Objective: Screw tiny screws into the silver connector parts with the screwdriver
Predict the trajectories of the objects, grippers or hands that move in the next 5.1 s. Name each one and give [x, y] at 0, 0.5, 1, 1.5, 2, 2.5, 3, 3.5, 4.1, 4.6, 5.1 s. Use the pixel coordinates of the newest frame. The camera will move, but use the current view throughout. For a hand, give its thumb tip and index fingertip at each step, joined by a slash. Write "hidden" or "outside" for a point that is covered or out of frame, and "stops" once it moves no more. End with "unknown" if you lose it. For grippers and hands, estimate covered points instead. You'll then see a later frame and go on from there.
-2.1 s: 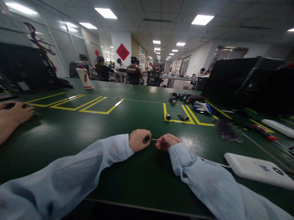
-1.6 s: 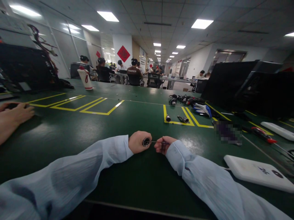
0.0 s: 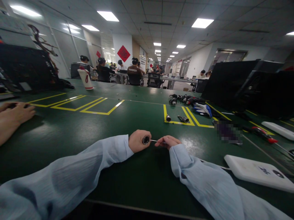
silver and black connector: [146, 140] [146, 141] [146, 141] [145, 138] [145, 140] [145, 139] [144, 137] [145, 140] [146, 139] [144, 138] [145, 133]
left hand: [150, 142]/[149, 143] [149, 142]/[149, 143] [149, 142]/[149, 143] [150, 140]/[148, 141] [150, 142]/[148, 143] [151, 142]/[148, 142] [152, 142]/[148, 141] [151, 141]/[148, 142] [149, 141]/[148, 142] [151, 141]/[148, 141] [150, 134]/[147, 135]
right hand: [162, 137]/[158, 142] [161, 137]/[158, 142] [160, 139]/[156, 144] [162, 136]/[159, 141] [161, 137]/[158, 141] [161, 138]/[156, 142] [161, 139]/[156, 143] [159, 139]/[155, 145] [159, 140]/[156, 144] [160, 137]/[157, 141] [158, 132]/[156, 136]

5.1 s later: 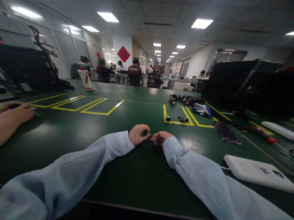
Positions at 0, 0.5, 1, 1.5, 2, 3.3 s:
purple-handled screwdriver: [158, 137] [156, 132] [155, 132] stops
silver and black connector: [144, 133] [145, 126] [143, 125] [144, 127] [142, 126] [145, 130]
left hand: [150, 134]/[147, 135] [151, 128]/[147, 128] [150, 130]/[147, 128] [149, 128]/[146, 129] [150, 127]/[146, 128] [150, 132]/[148, 132]
right hand: [157, 132]/[155, 136] [156, 127]/[154, 129] [155, 127]/[153, 128] [156, 128]/[154, 131] [154, 128]/[152, 130] [155, 129]/[155, 132]

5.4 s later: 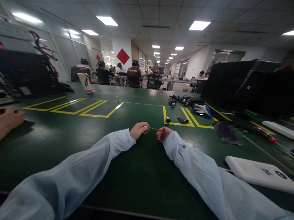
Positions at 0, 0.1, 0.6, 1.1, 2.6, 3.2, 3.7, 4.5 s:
purple-handled screwdriver: [161, 132] [161, 132] [162, 129] [157, 126] hidden [158, 144] [160, 137] [161, 136]
silver and black connector: [146, 130] [146, 130] [147, 129] hidden [173, 121] stops
silver and black connector: [183, 120] [183, 120] [183, 120] [183, 120] [181, 119] [152, 144] [145, 143] [144, 138]
left hand: [148, 127]/[149, 131] [148, 125]/[149, 130] [148, 121]/[151, 125] [157, 121]/[158, 126] [151, 119]/[153, 121] [153, 154]/[157, 145] [144, 148]/[149, 142] [147, 147]/[146, 147]
right hand: [162, 127]/[160, 130] [162, 127]/[160, 130] [155, 129]/[157, 128] [153, 128]/[152, 123] [183, 120]/[184, 118] [146, 150]/[153, 141] [152, 139]/[155, 134] [156, 132]/[157, 137]

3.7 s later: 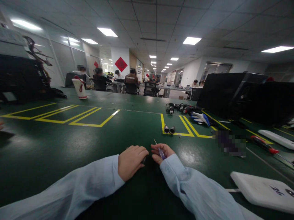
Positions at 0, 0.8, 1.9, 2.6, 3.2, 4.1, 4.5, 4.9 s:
purple-handled screwdriver: [161, 152] [162, 151] [160, 156] [162, 155] [165, 153] [145, 164] [141, 166] [155, 162]
silver and black connector: [144, 159] [143, 154] [142, 154] [144, 154] [144, 154] [127, 134] [128, 133] [134, 139]
left hand: [142, 165]/[148, 157] [146, 164]/[145, 165] [141, 160]/[147, 151] [140, 160]/[146, 159] [141, 159]/[147, 160] [132, 136]/[129, 130] [132, 136]/[128, 129] [136, 142]/[134, 134]
right hand: [152, 156]/[155, 149] [156, 147]/[157, 152] [152, 154]/[153, 159] [154, 153]/[154, 158] [157, 151]/[158, 155] [136, 165]/[134, 165] [132, 166]/[131, 168] [143, 163]/[145, 173]

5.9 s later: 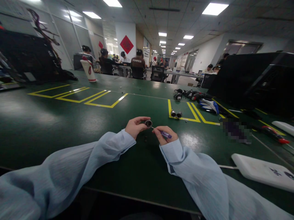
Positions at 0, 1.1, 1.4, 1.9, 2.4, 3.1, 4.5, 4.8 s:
right hand: [156, 130]/[153, 131] [151, 134]/[148, 134] [156, 132]/[154, 137] [153, 133]/[153, 140] [159, 128]/[156, 133] [153, 132]/[151, 132] stops

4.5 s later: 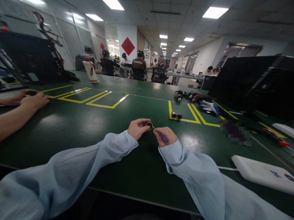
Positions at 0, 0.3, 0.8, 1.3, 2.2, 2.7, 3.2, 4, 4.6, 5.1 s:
purple-handled screwdriver: [162, 136] [161, 136] [161, 137] [160, 137] [162, 136] [169, 131] [162, 135] stops
left hand: [152, 127]/[151, 121] [153, 127]/[152, 122] [152, 127]/[151, 121] [151, 126]/[150, 122] [146, 123]/[148, 121] [145, 126]/[149, 121] [150, 128]/[152, 122] stops
right hand: [156, 133]/[153, 133] [154, 134]/[152, 133] [155, 134]/[152, 133] [155, 135]/[152, 134] [155, 133]/[155, 138] [161, 127]/[159, 131] [155, 132]/[152, 133] stops

